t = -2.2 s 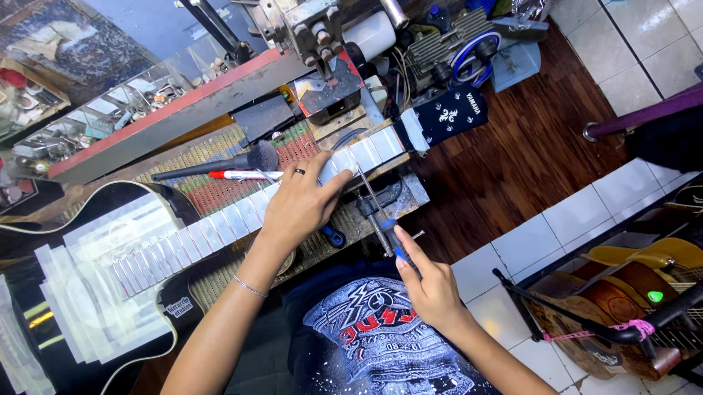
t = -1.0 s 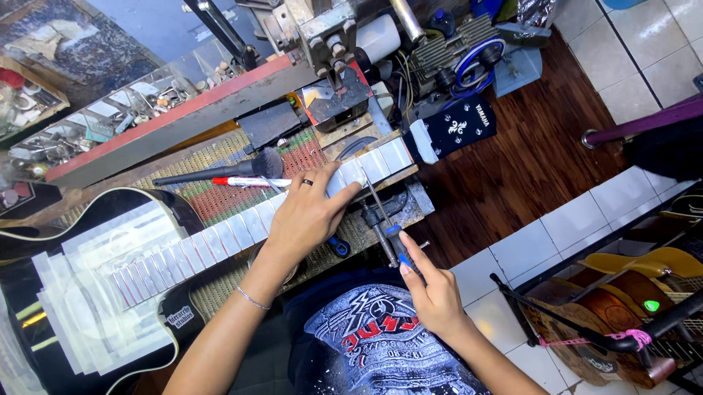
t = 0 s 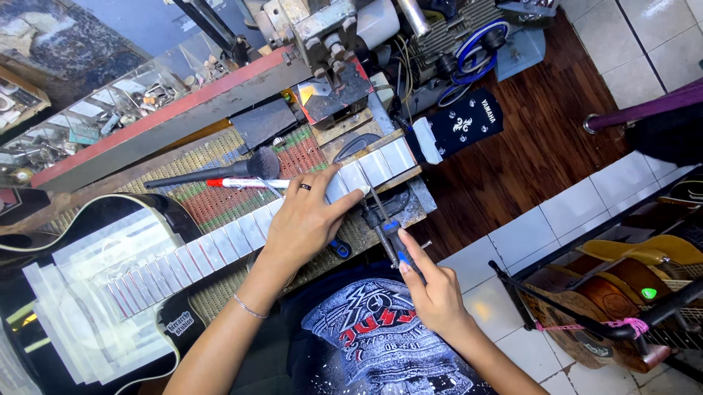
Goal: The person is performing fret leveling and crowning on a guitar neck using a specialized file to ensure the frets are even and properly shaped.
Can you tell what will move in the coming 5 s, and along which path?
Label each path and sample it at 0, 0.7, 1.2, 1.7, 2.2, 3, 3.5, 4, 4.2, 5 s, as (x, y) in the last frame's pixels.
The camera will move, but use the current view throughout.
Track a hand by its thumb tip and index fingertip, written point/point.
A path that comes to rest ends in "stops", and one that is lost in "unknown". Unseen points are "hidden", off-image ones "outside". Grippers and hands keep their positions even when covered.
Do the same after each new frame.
fret file with blue and black handle: (391, 226) (387, 221) (392, 230) (398, 238) (392, 223) (398, 242) (386, 219) (392, 231) (399, 242) (410, 236)
right hand: (406, 270)/(404, 236) (404, 264)/(401, 230) (407, 267)/(401, 235) (409, 275)/(403, 248) (402, 264)/(390, 237) (407, 278)/(402, 250) (400, 261)/(395, 232) (410, 274)/(403, 239) (415, 283)/(408, 247) (420, 279)/(420, 242)

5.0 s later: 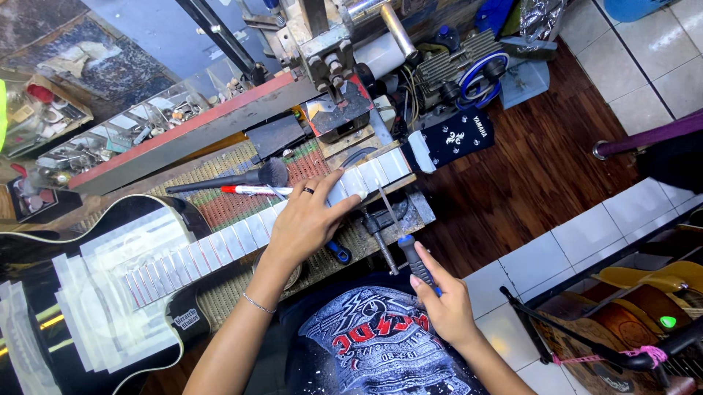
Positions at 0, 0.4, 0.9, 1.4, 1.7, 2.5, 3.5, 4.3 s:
fret file with blue and black handle: (405, 240) (396, 247) (395, 229) (394, 225) (400, 247) (398, 226) (395, 226) (396, 243)
right hand: (414, 281)/(415, 246) (407, 287)/(408, 253) (413, 261)/(404, 232) (413, 258)/(404, 227) (417, 282)/(410, 251) (415, 261)/(407, 229) (398, 265)/(393, 235) (403, 280)/(401, 247)

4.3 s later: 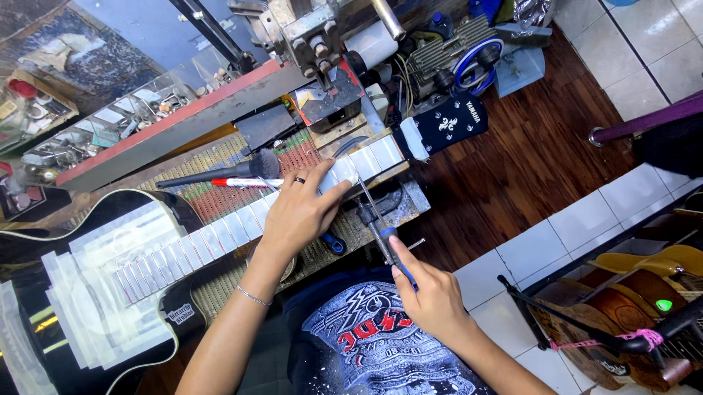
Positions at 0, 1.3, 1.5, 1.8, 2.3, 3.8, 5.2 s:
fret file with blue and black handle: (388, 233) (382, 208) (391, 227) (389, 214) (395, 227) (379, 219) (413, 214)
left hand: (337, 199)/(347, 183) (336, 194)/(344, 175) (336, 194)/(345, 175) (336, 195)/(346, 180) (336, 199)/(346, 185) (339, 201)/(349, 183) (342, 196)/(331, 158)
right hand: (395, 269)/(393, 236) (401, 242)/(394, 209) (409, 260)/(402, 227) (411, 248)/(401, 215) (416, 263)/(407, 230) (392, 262)/(383, 229) (415, 256)/(423, 213)

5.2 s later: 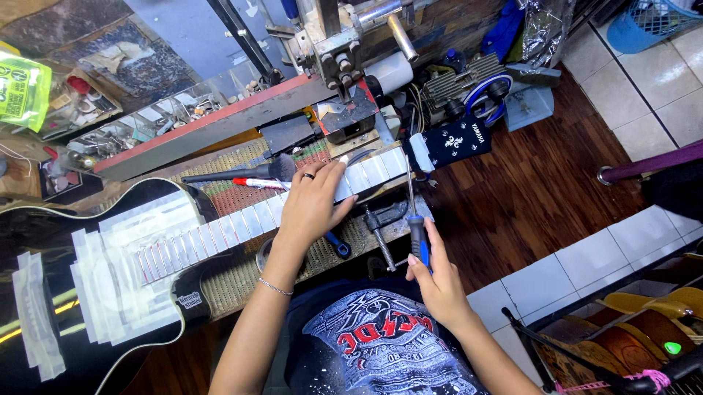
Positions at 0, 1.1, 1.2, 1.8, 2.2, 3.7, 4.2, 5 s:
fret file with blue and black handle: (415, 219) (421, 220) (418, 223) (407, 207) (406, 201) (414, 212) (412, 220) (406, 210)
left hand: (351, 200)/(344, 164) (364, 191)/(375, 181) (360, 194)/(376, 181) (354, 192)/(379, 180) (366, 190)/(380, 181) (365, 189)/(377, 180) (365, 188)/(376, 177) (359, 194)/(378, 182)
right hand: (415, 259)/(425, 220) (443, 253)/(430, 223) (440, 255)/(429, 225) (422, 239)/(416, 208) (420, 239)/(412, 207) (435, 240)/(423, 211) (432, 247)/(423, 218) (414, 248)/(411, 220)

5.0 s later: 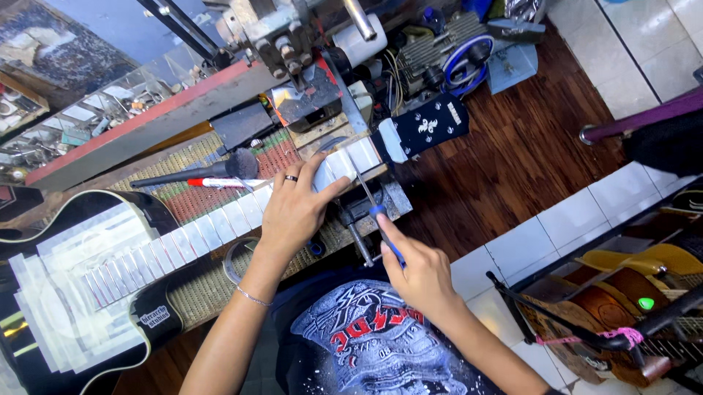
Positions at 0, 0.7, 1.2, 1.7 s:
fret file with blue and black handle: (377, 211) (384, 227) (375, 210) (383, 225)

